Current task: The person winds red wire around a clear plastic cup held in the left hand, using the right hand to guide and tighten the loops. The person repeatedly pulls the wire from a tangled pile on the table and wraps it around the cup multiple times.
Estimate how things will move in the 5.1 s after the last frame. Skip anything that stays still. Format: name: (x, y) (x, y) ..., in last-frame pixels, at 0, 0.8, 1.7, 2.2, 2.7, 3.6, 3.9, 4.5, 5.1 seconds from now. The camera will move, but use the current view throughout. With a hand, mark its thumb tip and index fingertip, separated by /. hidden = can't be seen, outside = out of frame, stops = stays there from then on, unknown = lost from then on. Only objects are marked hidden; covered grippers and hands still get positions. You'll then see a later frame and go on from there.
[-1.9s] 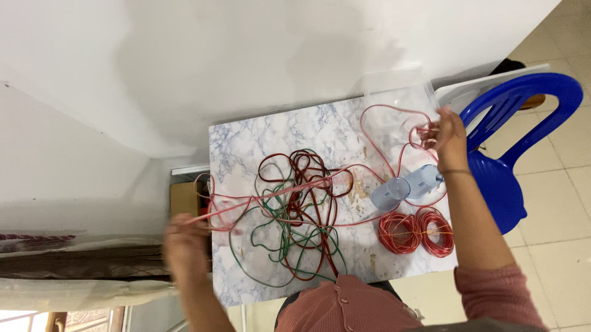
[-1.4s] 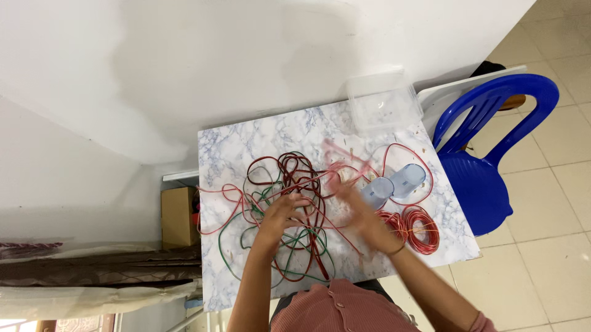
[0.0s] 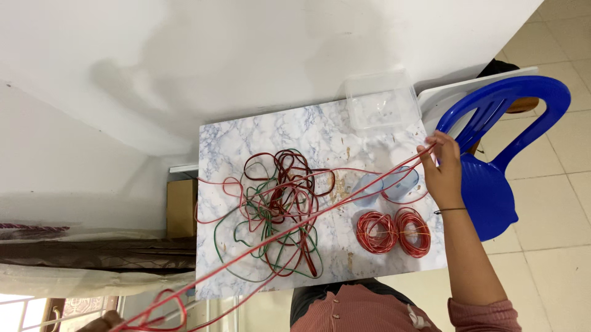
clear plastic cup: (368, 189) (368, 189) (368, 189) (368, 189) (368, 189) (353, 178) (349, 190) (329, 211) (320, 207)
long loose red wire: (300, 221) (308, 202) (302, 218) (303, 216) (295, 217) (296, 211) (293, 219) (273, 221) (267, 218)
left hand: (167, 282)/(164, 275) (237, 228)/(221, 222) (318, 215)/(336, 210) (282, 194)/(289, 198) (352, 200)/(341, 173) (350, 190)/(336, 168) (336, 196)/(322, 179) (325, 214)/(319, 195) (329, 216)/(321, 196)
right hand: (420, 149)/(428, 140) (389, 173)/(404, 149) (359, 226)/(379, 200) (398, 218)/(392, 215) (390, 191)/(384, 189) (364, 200)/(355, 197) (347, 211)/(340, 209) (340, 241)/(347, 193) (326, 240)/(330, 195)

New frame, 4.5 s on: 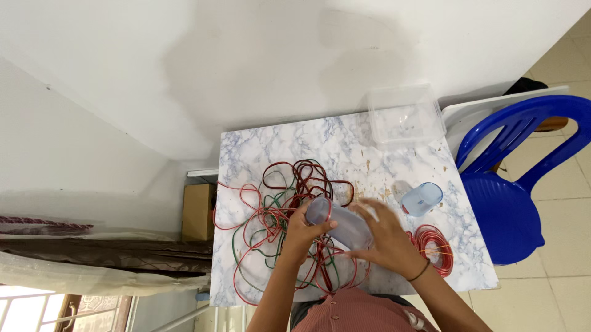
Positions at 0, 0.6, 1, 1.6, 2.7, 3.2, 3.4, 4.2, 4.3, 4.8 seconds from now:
clear plastic cup: (338, 222) (329, 219) (331, 222) (319, 207) (312, 206) (310, 221) (332, 226) (297, 204) (303, 212) (321, 220)
long loose red wire: (282, 231) (276, 228) (275, 230) (287, 227) (298, 214) (306, 226) (325, 225) (294, 210) (306, 214) (313, 219)
left hand: (334, 225)/(327, 206) (338, 227)/(329, 207) (337, 227)/(329, 215) (317, 215)/(310, 200) (304, 215)/(293, 197) (320, 226)/(291, 209) (328, 233)/(304, 207) (288, 218)/(271, 206) (305, 220)/(280, 208) (303, 223)/(294, 209)
right hand: (348, 253)/(356, 204) (334, 251)/(339, 206) (333, 253)/(338, 208) (336, 236)/(350, 196) (328, 216)/(322, 208) (330, 232)/(329, 228) (335, 203)/(336, 201) (324, 257)/(322, 250) (327, 250)/(323, 242) (331, 200)/(330, 199)

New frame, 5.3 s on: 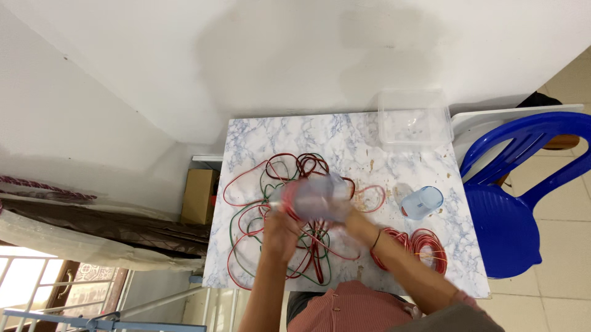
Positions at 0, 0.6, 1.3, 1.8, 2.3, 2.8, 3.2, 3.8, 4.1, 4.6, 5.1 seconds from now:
clear plastic cup: (312, 199) (300, 202) (306, 202) (329, 221) (307, 201) (292, 194) (258, 188) (257, 177) (310, 205) (298, 194) (230, 170)
long loose red wire: (293, 202) (299, 203) (307, 204) (325, 220) (301, 206) (272, 206) (244, 206) (257, 181) (317, 203) (291, 200) (225, 182)
left hand: (282, 205)/(292, 191) (297, 209)/(277, 196) (300, 206)/(279, 194) (313, 227)/(308, 211) (289, 212)/(290, 197) (261, 219)/(271, 186) (233, 224)/(236, 185) (259, 193)/(236, 181) (311, 220)/(296, 199) (277, 210)/(280, 188) (209, 197)/(208, 166)
right hand: (330, 212)/(325, 212) (340, 212)/(338, 203) (321, 259)/(316, 249) (345, 206)/(350, 200) (323, 240)/(327, 238) (331, 225)/(331, 214) (343, 222)/(345, 203) (357, 224)/(349, 213) (363, 203)/(357, 193) (325, 243)/(318, 234) (359, 239)/(353, 222)

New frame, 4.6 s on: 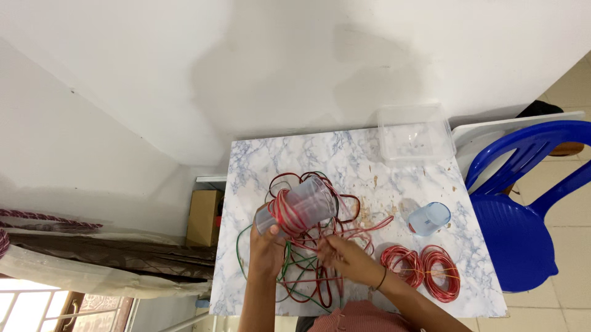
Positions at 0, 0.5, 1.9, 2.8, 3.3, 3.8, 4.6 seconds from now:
clear plastic cup: (296, 208) (227, 189) (295, 221) (316, 235) (295, 204) (330, 245) (268, 197)
long loose red wire: (290, 214) (222, 200) (279, 225) (319, 235) (295, 206) (331, 244) (269, 192)
left hand: (276, 226)/(278, 203) (206, 219)/(204, 186) (265, 240)/(272, 206) (310, 249)/(298, 225) (288, 219)/(278, 205) (319, 255)/(314, 228) (280, 211)/(253, 196)
right hand: (327, 255)/(319, 246) (362, 248)/(354, 231) (297, 273)/(293, 264) (337, 233)/(337, 223) (319, 259)/(317, 256) (347, 235)/(348, 227) (333, 253)/(334, 252)

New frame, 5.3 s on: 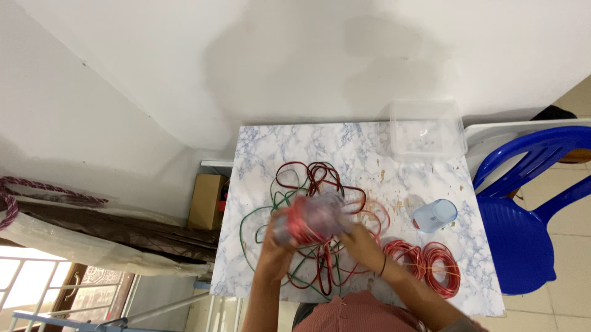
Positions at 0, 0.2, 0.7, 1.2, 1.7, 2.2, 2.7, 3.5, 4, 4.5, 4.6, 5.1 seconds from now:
clear plastic cup: (310, 219) (276, 190) (312, 216) (331, 237) (324, 239) (245, 172) (314, 202) (309, 209) (335, 248) (319, 231) (304, 209) (215, 172)
long loose red wire: (303, 221) (275, 189) (306, 217) (332, 237) (320, 239) (244, 173) (314, 202) (309, 209) (335, 249) (310, 233) (296, 214) (215, 186)
left hand: (298, 238)/(290, 208) (283, 211)/(260, 193) (299, 238)/(289, 203) (321, 255)/(316, 221) (307, 256)/(306, 221) (253, 194)/(228, 180) (316, 225)/(297, 200) (305, 226)/(291, 207) (318, 254)/(317, 230) (287, 241)/(298, 219) (272, 226)/(288, 210) (205, 206)/(201, 173)
right hand: (332, 229)/(329, 233) (329, 254)/(329, 252) (347, 213)/(341, 224) (341, 230)/(343, 220) (328, 247)/(324, 249) (333, 270)/(331, 270) (378, 206)/(374, 195) (334, 250)/(334, 243) (336, 242)/(332, 227) (333, 224)/(327, 214) (321, 237)/(316, 227) (331, 245)/(329, 226)

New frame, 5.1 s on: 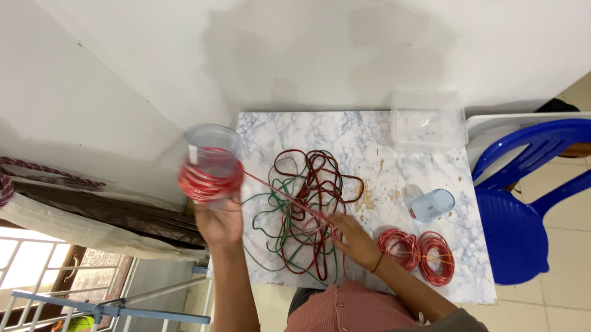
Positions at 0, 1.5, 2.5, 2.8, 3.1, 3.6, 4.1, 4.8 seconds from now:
clear plastic cup: (211, 164) (268, 194) (287, 192) (334, 236) (316, 228) (253, 166) (316, 234) (293, 204)
long loose red wire: (211, 178) (260, 202) (288, 191) (331, 236) (309, 230) (250, 178) (318, 234) (294, 204)
left hand: (201, 199)/(197, 164) (241, 220)/(243, 188) (289, 208)/(271, 183) (311, 250)/(312, 216) (294, 241)/(297, 213) (235, 198)/(233, 172) (305, 246)/(300, 219) (293, 220)/(276, 199)
right hand: (329, 239)/(327, 220) (315, 219)/(323, 185) (342, 228)/(347, 227) (348, 203)/(348, 197) (328, 233)/(324, 227) (330, 241)/(330, 238) (340, 218)/(340, 210) (319, 243)/(320, 237)

